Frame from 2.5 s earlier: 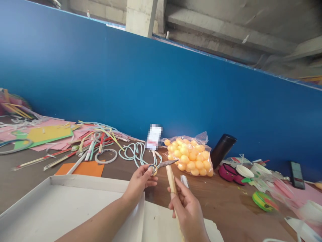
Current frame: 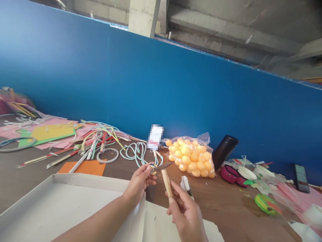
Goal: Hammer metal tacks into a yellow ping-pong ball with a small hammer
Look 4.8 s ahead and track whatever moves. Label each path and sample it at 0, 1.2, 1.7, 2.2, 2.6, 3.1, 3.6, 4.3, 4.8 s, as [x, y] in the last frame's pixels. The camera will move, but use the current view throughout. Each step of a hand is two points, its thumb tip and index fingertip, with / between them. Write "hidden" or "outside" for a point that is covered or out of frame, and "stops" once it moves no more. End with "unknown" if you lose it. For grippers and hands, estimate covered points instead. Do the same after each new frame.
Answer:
small wooden-handled hammer: [168, 187] [168, 186] [167, 187] [165, 188] [167, 187] [165, 199] [163, 213] stops
right hand: [171, 197]/[171, 181] [171, 197]/[170, 181] [170, 197]/[170, 182] [169, 198]/[168, 183] [169, 197]/[169, 182] [166, 200]/[165, 188] [174, 192]/[170, 187] [189, 189]/[186, 188] [188, 187]/[186, 188]

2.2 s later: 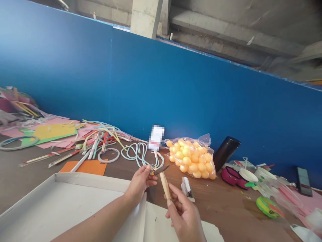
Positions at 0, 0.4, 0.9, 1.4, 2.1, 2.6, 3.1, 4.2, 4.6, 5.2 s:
small wooden-handled hammer: [167, 189] [168, 188] [167, 200] [166, 217] stops
yellow ping-pong ball studded with tacks: [152, 170] [153, 171] [151, 169] [153, 170] [154, 173] [155, 173] [156, 174] [164, 182] [164, 183] [165, 185]
left hand: [153, 165]/[154, 169] [153, 166]/[154, 169] [150, 165]/[151, 167] [152, 167]/[153, 169] [154, 168]/[155, 170] [154, 169]/[157, 171] [155, 169]/[157, 171] [160, 176]/[167, 177] [162, 178]/[167, 179] [162, 179]/[169, 178]
right hand: [169, 199]/[169, 184] [170, 197]/[170, 183] [166, 201]/[166, 188] [175, 193]/[171, 188] [190, 190]/[187, 189] [189, 188]/[186, 189] [189, 190]/[185, 187] [172, 185]/[170, 189] [168, 187]/[168, 194] [171, 184]/[167, 190]

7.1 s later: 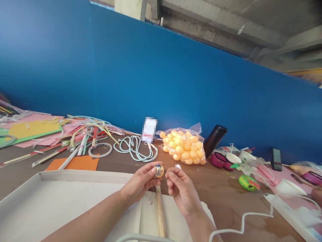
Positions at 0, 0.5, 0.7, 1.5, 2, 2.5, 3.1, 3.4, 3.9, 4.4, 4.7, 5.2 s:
small wooden-handled hammer: [159, 201] [159, 201] [159, 201] [159, 201] [159, 201] [159, 201] [159, 201] [159, 201] [159, 201] [160, 186] [173, 168] [164, 171]
yellow ping-pong ball studded with tacks: [159, 171] [160, 174] [160, 174] [161, 176] [162, 176] [161, 177] [161, 180] [162, 181] [157, 169] [150, 161] stops
left hand: [156, 169]/[162, 163] [159, 172]/[164, 168] [159, 172]/[163, 167] [160, 173]/[164, 170] [160, 173]/[164, 170] [160, 175]/[165, 171] [161, 176]/[165, 173] [162, 177]/[167, 174] [154, 167]/[160, 161] [147, 158]/[151, 155] stops
right hand: [170, 172]/[168, 171] [168, 173]/[166, 172] [168, 174]/[167, 175] [167, 174]/[167, 177] [167, 175]/[168, 177] [167, 176]/[168, 179] [166, 178]/[168, 181] [166, 180]/[169, 183] [163, 181]/[165, 183] [162, 194]/[157, 191] [170, 176]/[171, 167] [167, 183]/[165, 170]

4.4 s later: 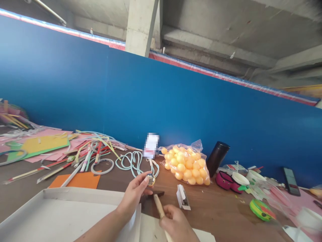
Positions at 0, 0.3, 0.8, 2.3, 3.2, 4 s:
small wooden-handled hammer: [160, 210] [173, 190] [164, 195] [167, 194] [173, 193] [168, 195]
right hand: [164, 220]/[158, 216] [172, 198]/[172, 187] [168, 206]/[167, 191] [170, 203]/[170, 190] [174, 201]/[176, 187] [170, 207]/[169, 189]

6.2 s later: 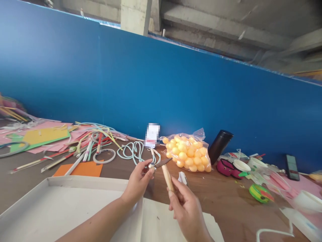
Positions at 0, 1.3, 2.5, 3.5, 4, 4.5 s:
small wooden-handled hammer: [169, 183] [167, 182] [167, 187] [168, 181] [167, 182] [165, 199]
left hand: [152, 168]/[152, 160] [148, 163]/[150, 163] [148, 163]/[149, 163] [149, 164]/[150, 158] [150, 165]/[150, 159] [151, 166]/[151, 160]
right hand: [171, 190]/[170, 176] [169, 193]/[168, 178] [172, 197]/[168, 183] [170, 190]/[169, 175] [170, 190]/[169, 175] [167, 193]/[164, 188]

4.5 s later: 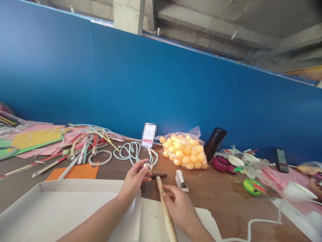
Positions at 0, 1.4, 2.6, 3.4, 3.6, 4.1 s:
small wooden-handled hammer: [163, 198] [154, 204] stops
yellow ping-pong ball studded with tacks: [148, 167] [150, 170] stops
left hand: [148, 166]/[148, 160] [151, 168]/[152, 163] stops
right hand: [164, 192]/[162, 187] [183, 174]/[182, 176] [187, 172]/[186, 173] [187, 171]/[187, 175] [188, 170]/[188, 173] [177, 176]/[178, 179]

